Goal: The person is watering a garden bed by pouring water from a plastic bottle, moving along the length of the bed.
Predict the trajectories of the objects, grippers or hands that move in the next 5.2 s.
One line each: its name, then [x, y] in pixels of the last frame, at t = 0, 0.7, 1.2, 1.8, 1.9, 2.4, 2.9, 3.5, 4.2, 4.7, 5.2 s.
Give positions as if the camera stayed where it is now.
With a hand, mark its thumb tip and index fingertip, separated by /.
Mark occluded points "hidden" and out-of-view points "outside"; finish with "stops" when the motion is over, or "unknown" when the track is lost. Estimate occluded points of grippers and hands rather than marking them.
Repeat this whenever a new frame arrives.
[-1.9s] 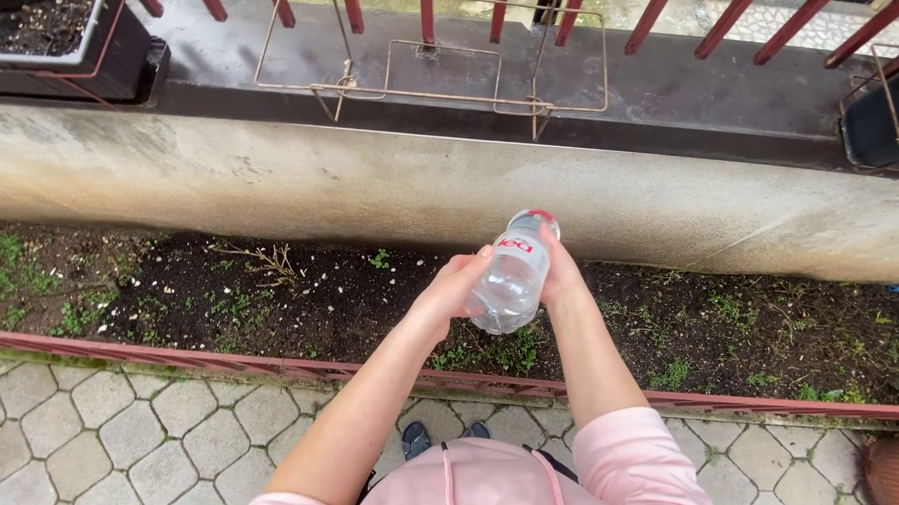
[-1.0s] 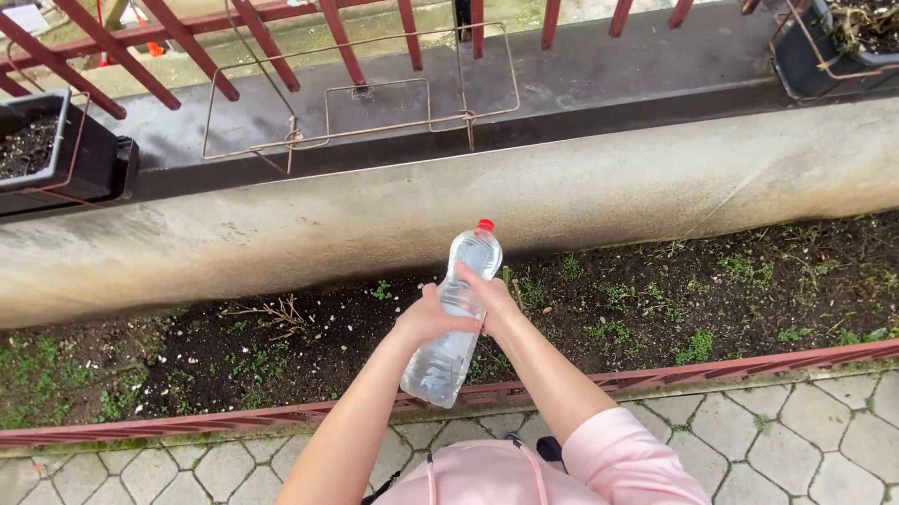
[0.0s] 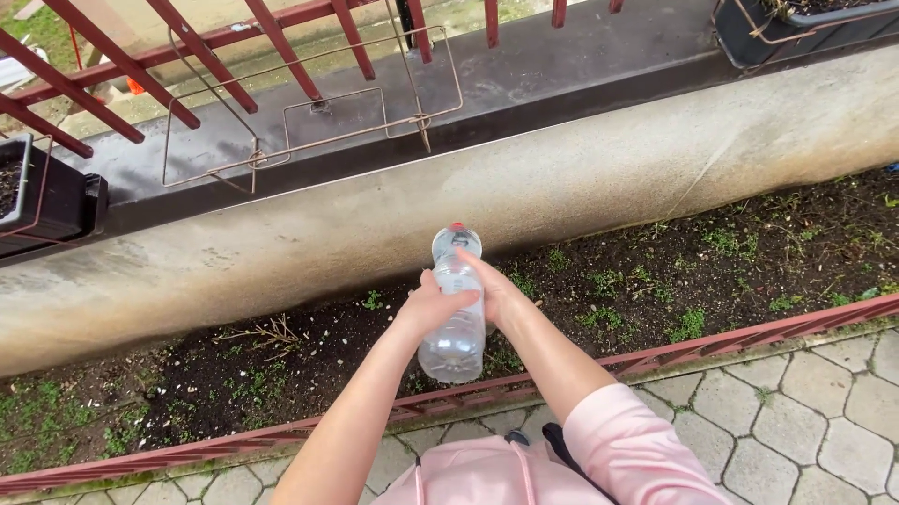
clear plastic water bottle with red cap: [454, 306] [457, 271] [427, 307] [428, 317] [427, 324] [418, 314] [408, 321] [406, 327] [410, 332] [430, 304] [439, 308]
left hand: [491, 296]/[432, 277] [378, 265]/[381, 269] [419, 305]/[415, 309] [423, 324]/[426, 315] [416, 317]/[421, 318] [416, 339]/[414, 302] [427, 357]/[389, 308] [412, 353]/[397, 329] [422, 344]/[393, 325] [435, 298]/[412, 298] [447, 295]/[429, 298]
right hand: [450, 251]/[442, 269] [435, 234]/[433, 254] [411, 262]/[448, 276] [432, 269]/[432, 282] [431, 277]/[434, 288] [404, 277]/[432, 280] [359, 281]/[417, 288] [399, 294]/[407, 295] [410, 290]/[421, 302] [430, 255]/[428, 270] [433, 262]/[434, 276]

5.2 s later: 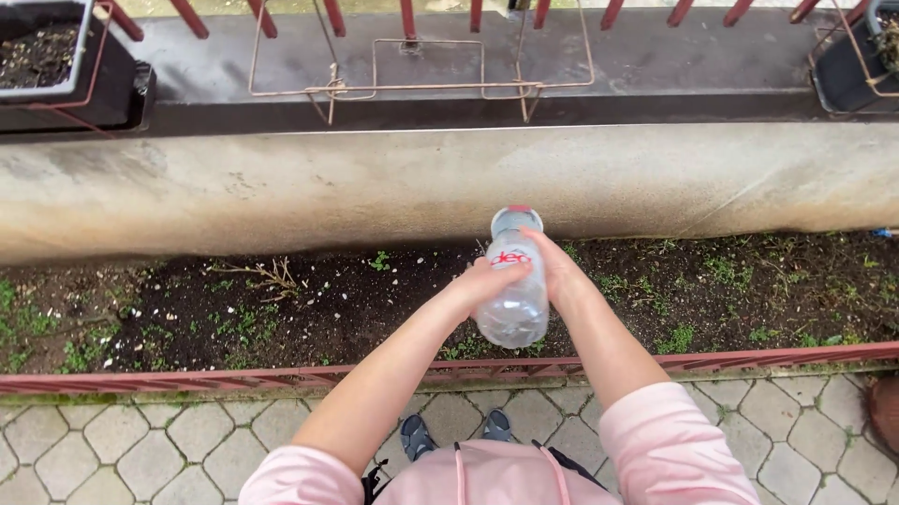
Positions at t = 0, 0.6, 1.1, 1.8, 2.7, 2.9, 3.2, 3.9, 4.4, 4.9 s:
clear plastic water bottle with red cap: [513, 279] [521, 285] [509, 283] [522, 292] [537, 274] [534, 284] [535, 279] [463, 307] [288, 350] [143, 361]
left hand: [541, 268]/[501, 268] [561, 305]/[530, 254] [546, 305]/[499, 241] [564, 298]/[512, 245] [578, 285]/[528, 225] [586, 282]/[531, 232] [579, 277]/[526, 227] [488, 336]/[451, 270] [295, 379]/[266, 317] [121, 383]/[116, 334]
right hand: [515, 232]/[502, 246] [516, 227]/[504, 254] [493, 239]/[531, 256] [508, 240]/[542, 243] [536, 223]/[564, 226] [524, 233]/[553, 236] [526, 228]/[553, 230] [446, 277]/[489, 253] [256, 324]/[311, 282] [118, 327]/[184, 288]

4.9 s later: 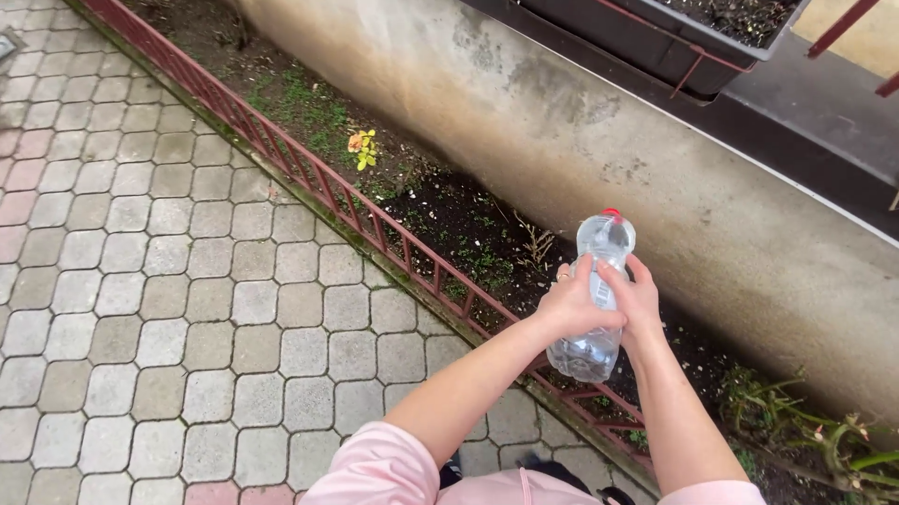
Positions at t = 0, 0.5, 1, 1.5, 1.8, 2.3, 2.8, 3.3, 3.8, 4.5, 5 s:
clear plastic water bottle with red cap: [594, 299] [587, 264] [574, 222] [559, 204] [559, 197] [565, 194] [571, 198] [572, 209] stops
left hand: [635, 325]/[587, 261] [622, 266]/[578, 232] [600, 221]/[570, 196] [577, 201]/[565, 183] [582, 190]/[561, 174] [590, 192]/[566, 176] [597, 192]/[572, 177] [599, 198]/[572, 183] [597, 200]/[571, 187] [603, 194]/[574, 184] [599, 192]/[568, 183]
right hand: [598, 259]/[633, 255] [588, 227]/[613, 233] [575, 185]/[598, 205] [564, 172]/[583, 197] [564, 165]/[584, 189] [569, 157]/[584, 183] [579, 166]/[595, 190] [577, 180]/[593, 202] [578, 182]/[594, 205] [579, 173]/[596, 197] [572, 175]/[589, 195]

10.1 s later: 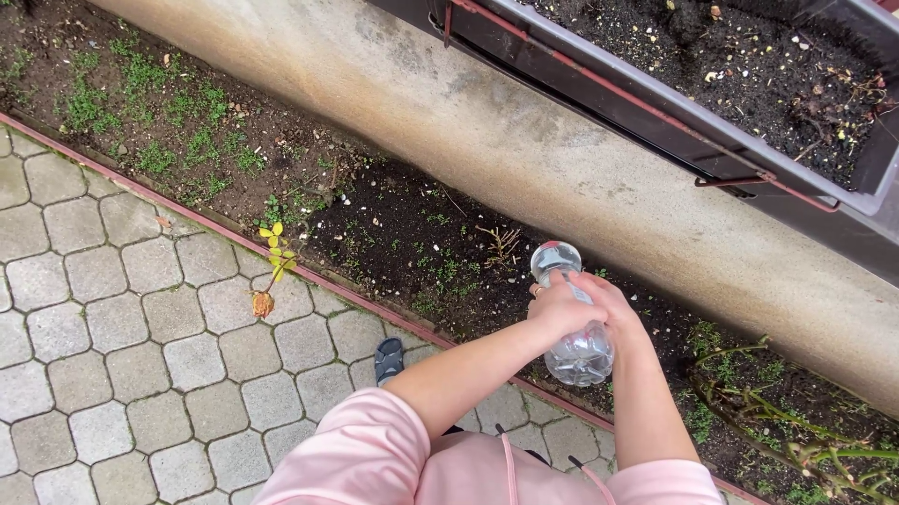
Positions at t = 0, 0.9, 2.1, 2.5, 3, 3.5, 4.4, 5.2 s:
clear plastic water bottle with red cap: [570, 316] [570, 309] [569, 307] [540, 326] [442, 274] [318, 216] [247, 214] [189, 167]
left hand: [611, 317]/[557, 278] [612, 313]/[556, 270] [607, 315]/[556, 267] [578, 322]/[526, 284] [444, 252]/[409, 268] [321, 172]/[318, 210] [249, 162]/[268, 195] [217, 122]/[250, 153]
right hand: [562, 274]/[575, 273] [566, 270]/[579, 269] [563, 266]/[579, 265] [530, 284]/[535, 290] [426, 236]/[451, 225] [289, 163]/[288, 193] [175, 138]/[184, 163] [101, 26]/[107, 51]

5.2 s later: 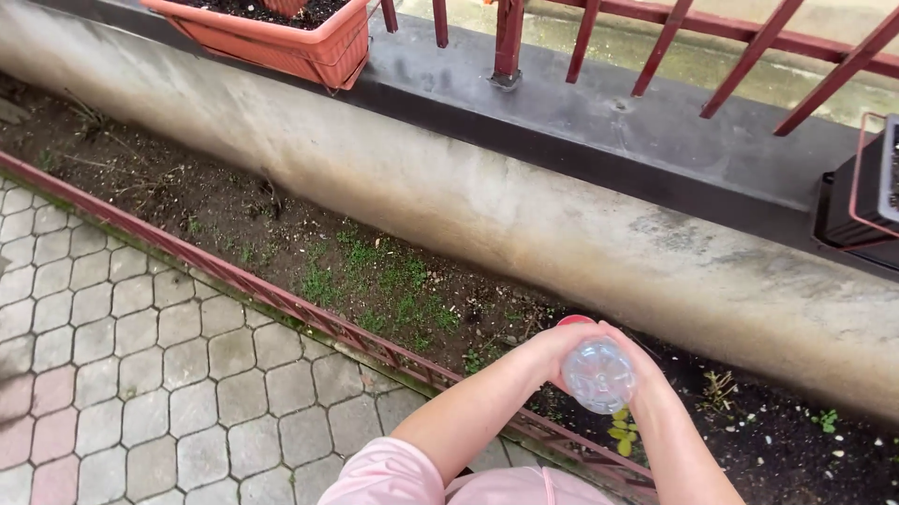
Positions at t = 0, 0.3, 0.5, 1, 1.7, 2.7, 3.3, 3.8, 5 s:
clear plastic water bottle with red cap: [596, 368] [570, 355] [573, 351] [574, 336] [568, 338] [565, 341] [565, 338] [565, 339] [568, 353]
left hand: [611, 327]/[596, 343] [599, 327]/[585, 341] [596, 320]/[582, 333] [599, 307]/[587, 318] [588, 303]/[583, 322] [583, 305]/[582, 324] [583, 303]/[582, 323] [583, 303]/[580, 320] [612, 327]/[560, 332]
right hand: [555, 271]/[552, 286] [555, 280]/[548, 293] [580, 307]/[571, 320] [583, 295]/[571, 304] [585, 290]/[574, 298] [581, 305]/[571, 309] [581, 297]/[570, 303] [580, 300]/[568, 306] [578, 314]/[564, 331]

